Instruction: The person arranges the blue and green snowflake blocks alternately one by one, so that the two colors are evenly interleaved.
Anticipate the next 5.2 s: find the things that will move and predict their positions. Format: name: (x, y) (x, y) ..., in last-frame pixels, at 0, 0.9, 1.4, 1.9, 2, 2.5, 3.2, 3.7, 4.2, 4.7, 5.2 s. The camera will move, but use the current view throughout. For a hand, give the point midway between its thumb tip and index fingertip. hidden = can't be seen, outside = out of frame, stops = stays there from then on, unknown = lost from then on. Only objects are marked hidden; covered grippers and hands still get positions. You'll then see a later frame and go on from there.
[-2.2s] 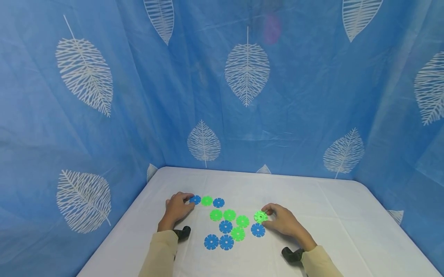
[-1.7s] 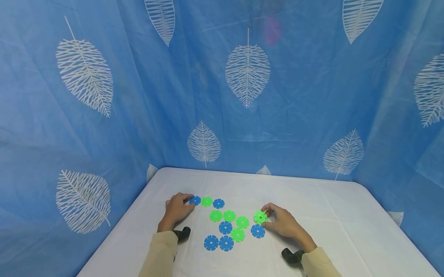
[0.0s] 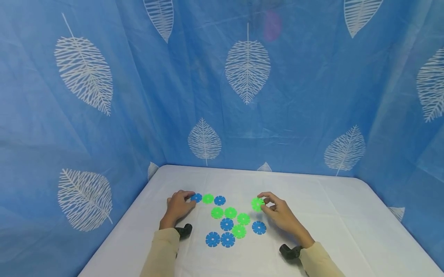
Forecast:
green snowflake block: (258, 205) (241, 186) (233, 187) (231, 195) (231, 196) (230, 200) stops
right hand: (261, 202) (246, 185) (237, 186) (235, 194) (234, 195) (235, 199) (235, 202) (234, 202) (238, 197) (250, 193) (259, 198)

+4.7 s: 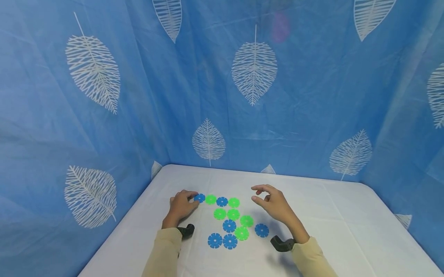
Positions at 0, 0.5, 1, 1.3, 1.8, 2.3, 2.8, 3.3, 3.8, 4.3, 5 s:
right hand: (254, 195) (262, 200) (267, 206) (267, 211) (265, 220) (263, 228) (263, 230) stops

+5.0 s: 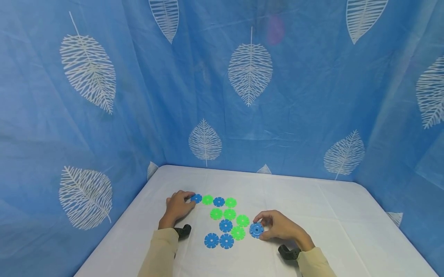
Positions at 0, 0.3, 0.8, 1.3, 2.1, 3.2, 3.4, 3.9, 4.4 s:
blue snowflake block: (257, 230) (257, 230) (256, 223) (256, 209) (247, 196) (243, 201) stops
right hand: (259, 232) (259, 231) (259, 223) (259, 211) (249, 197) (244, 203) stops

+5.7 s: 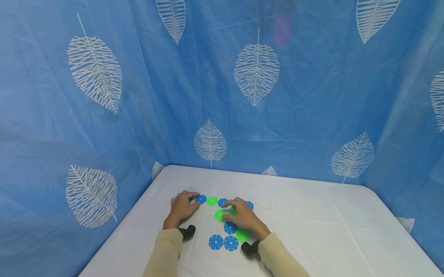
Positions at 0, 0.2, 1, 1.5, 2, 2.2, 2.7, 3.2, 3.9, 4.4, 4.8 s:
green snowflake block: (220, 215) (220, 215) (221, 215) (221, 215) (221, 214) (221, 213) (227, 200) (243, 190) (260, 200) (260, 204) (260, 206)
right hand: (223, 213) (222, 215) (221, 217) (221, 217) (221, 217) (222, 214) (227, 203) (244, 193) (261, 201) (261, 207) (261, 208)

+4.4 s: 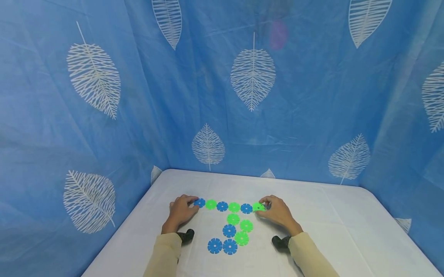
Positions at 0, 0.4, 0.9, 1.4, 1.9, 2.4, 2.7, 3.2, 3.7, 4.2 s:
right hand: (259, 210) (260, 211) (260, 212) (260, 211) (256, 212) (248, 218) (242, 222) (232, 236) (231, 244) (231, 248)

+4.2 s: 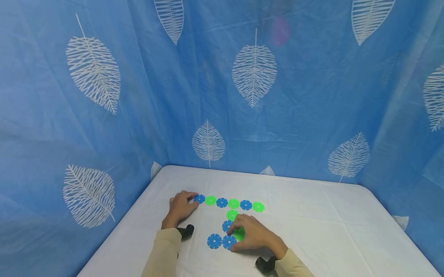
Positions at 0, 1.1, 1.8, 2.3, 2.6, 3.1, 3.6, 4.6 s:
blue snowflake block: (229, 242) (229, 243) (230, 235) (241, 220) (252, 210) (267, 201) (273, 203) (272, 209)
right hand: (230, 244) (229, 246) (231, 238) (243, 223) (253, 213) (267, 205) (275, 206) (274, 211)

